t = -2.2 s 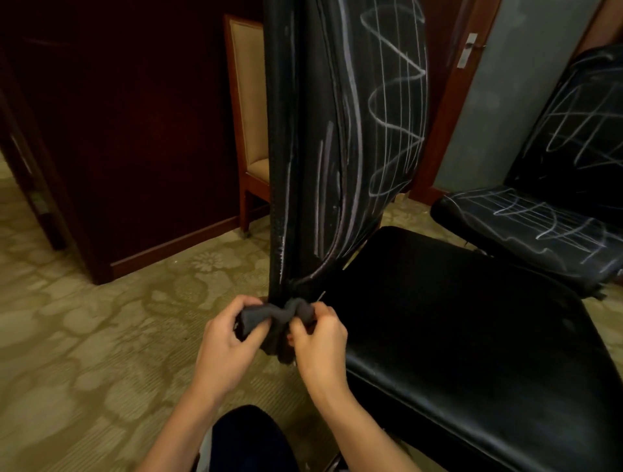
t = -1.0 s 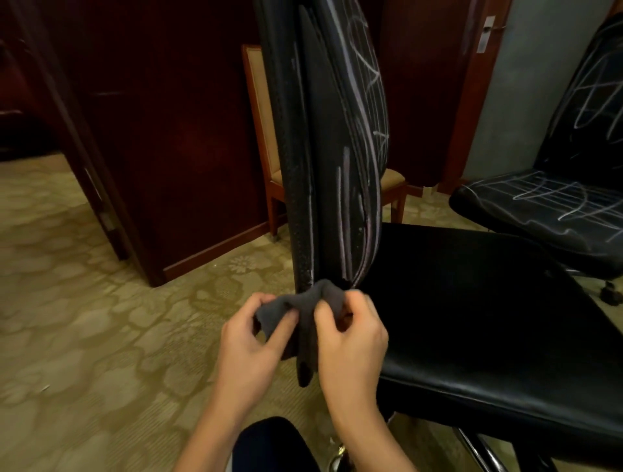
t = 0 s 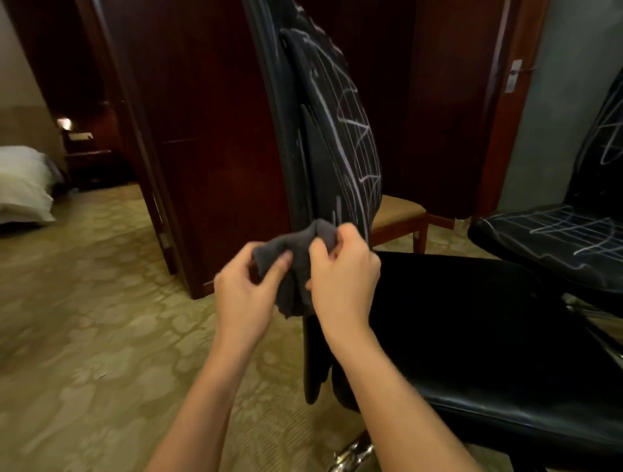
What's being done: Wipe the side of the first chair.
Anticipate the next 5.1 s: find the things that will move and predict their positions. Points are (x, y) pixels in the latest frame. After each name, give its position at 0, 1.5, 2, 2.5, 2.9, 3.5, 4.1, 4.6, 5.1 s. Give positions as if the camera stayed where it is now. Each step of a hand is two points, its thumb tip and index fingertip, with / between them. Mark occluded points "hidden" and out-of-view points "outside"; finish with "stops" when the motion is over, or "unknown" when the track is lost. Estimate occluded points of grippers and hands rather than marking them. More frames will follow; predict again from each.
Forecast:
dark gray cloth: (296, 263) (308, 225) (274, 137) (238, 19) (230, 15) outside outside outside outside
black swivel chair with chalk-marked backrest: (375, 287) (375, 287) (375, 287) (375, 287) (375, 287) (375, 287) (364, 223) (374, 317) (390, 228)
left hand: (289, 253)/(287, 253) (296, 201)/(295, 213) (265, 111)/(261, 125) (235, 23)/(226, 1) (220, 5)/outside outside outside outside outside
right hand: (318, 238)/(322, 251) (323, 180)/(333, 194) (297, 130)/(309, 125) (267, 26)/(269, 1) (258, 30)/(263, 17) outside outside outside outside

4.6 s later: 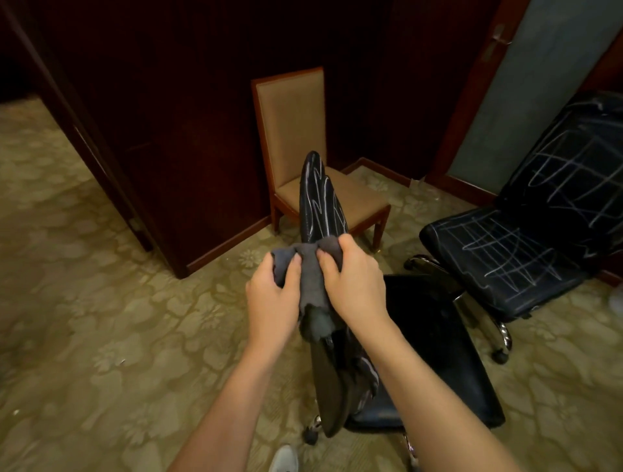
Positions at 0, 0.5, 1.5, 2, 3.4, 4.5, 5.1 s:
dark gray cloth: (310, 277) (317, 314) (308, 244) (308, 239) (291, 218) (304, 278) (276, 277)
black swivel chair with chalk-marked backrest: (350, 355) (362, 279) (362, 333) (363, 335) (354, 321) (375, 366) (357, 370)
left hand: (296, 256)/(300, 256) (303, 292)/(307, 290) (296, 222)/(299, 219) (293, 218)/(298, 219) (275, 200)/(279, 201) (291, 261)/(299, 259) (267, 263)/(276, 261)
right hand: (320, 247)/(330, 254) (330, 290)/(332, 297) (316, 220)/(319, 224) (313, 212)/(316, 216) (295, 198)/(296, 200) (309, 255)/(315, 261) (280, 247)/(286, 250)

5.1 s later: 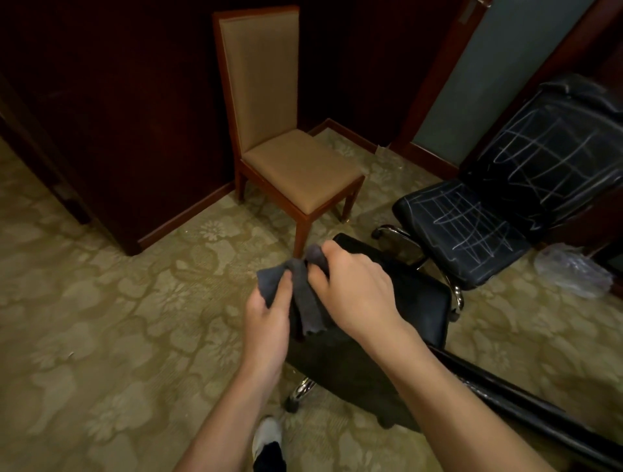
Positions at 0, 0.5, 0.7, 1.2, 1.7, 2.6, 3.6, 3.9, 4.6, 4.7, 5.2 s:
dark gray cloth: (301, 290) (315, 332) (342, 356) (427, 418) (478, 450) (528, 467) (504, 468) (472, 455) (460, 448) (453, 447) (462, 448)
black swivel chair with chalk-marked backrest: (360, 360) (373, 385) (436, 376) (388, 384) (422, 399) (469, 371) (464, 369) (455, 371) (442, 368) stops
left hand: (286, 272)/(293, 267) (309, 307)/(317, 301) (335, 329)/(344, 322) (421, 391)/(425, 386) (470, 406)/(474, 401) (512, 443)/(511, 445) (501, 445)/(500, 446) (468, 440)/(472, 441) (459, 443)/(467, 455) (453, 440)/(458, 456) (456, 441)/(451, 458)
right hand: (308, 256)/(312, 257) (325, 299)/(337, 296) (359, 337)/(371, 338) (469, 427)/(478, 433) outside outside outside (478, 451)/outside (465, 444)/(473, 469) (456, 442)/(465, 465) (477, 444)/(480, 460)

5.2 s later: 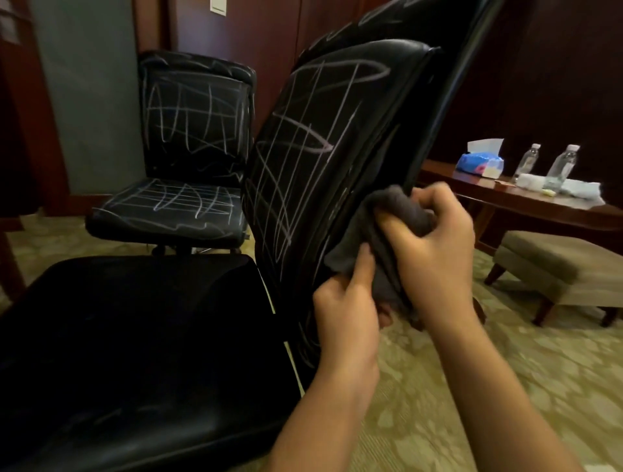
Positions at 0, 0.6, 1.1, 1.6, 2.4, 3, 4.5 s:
dark gray cloth: (378, 243) (372, 293) (357, 355) (337, 379) (339, 325) (324, 327) (324, 313)
black swivel chair with chalk-marked backrest: (287, 258) (287, 258) (287, 258) (287, 258) (287, 258) (258, 261) (241, 257)
left hand: (366, 254)/(384, 274) (358, 298)/(373, 317) (351, 365)/(362, 371) (332, 375)/(339, 391) (323, 320)/(322, 324) (311, 318)/(311, 328) (308, 302)/(312, 307)
right hand: (380, 209)/(399, 217) (373, 265)/(384, 264) (354, 338)/(366, 337) (338, 368)/(349, 363) (351, 312)/(365, 326) (340, 318)/(346, 327) (339, 311)/(338, 320)

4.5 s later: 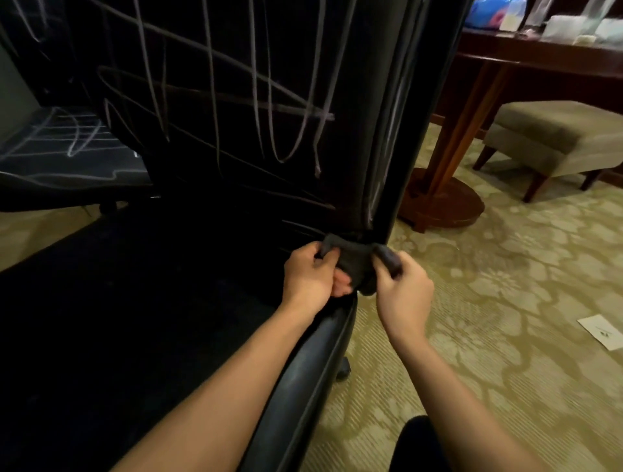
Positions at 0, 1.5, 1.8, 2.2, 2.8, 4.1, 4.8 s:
dark gray cloth: (358, 260) (293, 212) (272, 210) (310, 212) (298, 211) (148, 204) (40, 216)
black swivel chair with chalk-marked backrest: (224, 209) (205, 198) (209, 202) (209, 202) (209, 202) (169, 198) (152, 209)
left hand: (333, 249)/(341, 255) (276, 215)/(272, 212) (253, 215)/(251, 210) (291, 214)/(287, 212) (280, 214)/(278, 212) (124, 207)/(123, 205) (11, 227)/outside
right hand: (378, 255)/(378, 266) (310, 202)/(314, 204) (289, 207)/(295, 207) (329, 209)/(330, 207) (321, 211)/(323, 208) (170, 202)/(171, 197) (71, 215)/(74, 210)

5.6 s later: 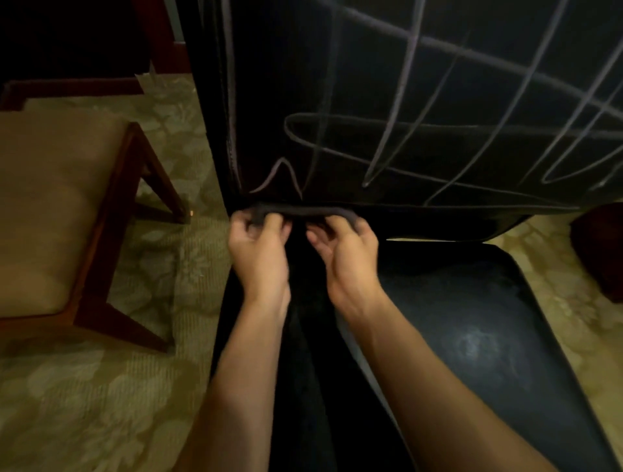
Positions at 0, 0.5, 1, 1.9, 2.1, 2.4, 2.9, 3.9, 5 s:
dark gray cloth: (302, 215) (283, 216) (436, 217) (582, 249) (513, 229) (406, 210) (246, 240) (547, 211) (255, 225)
left hand: (279, 215)/(269, 205) (252, 218)/(244, 212) (403, 219)/(399, 217) (557, 246)/(543, 240) (483, 226)/(473, 222) (376, 213)/(372, 208) (208, 249)/(200, 245) (514, 213)/(510, 209) (217, 238)/(211, 237)
right hand: (326, 217)/(331, 209) (305, 213)/(311, 207) (455, 217)/(467, 219) (600, 249)/(617, 245) (531, 233)/(543, 230) (419, 211)/(432, 208) (268, 237)/(273, 227) (565, 214)/(586, 219) (283, 221)/(288, 219)

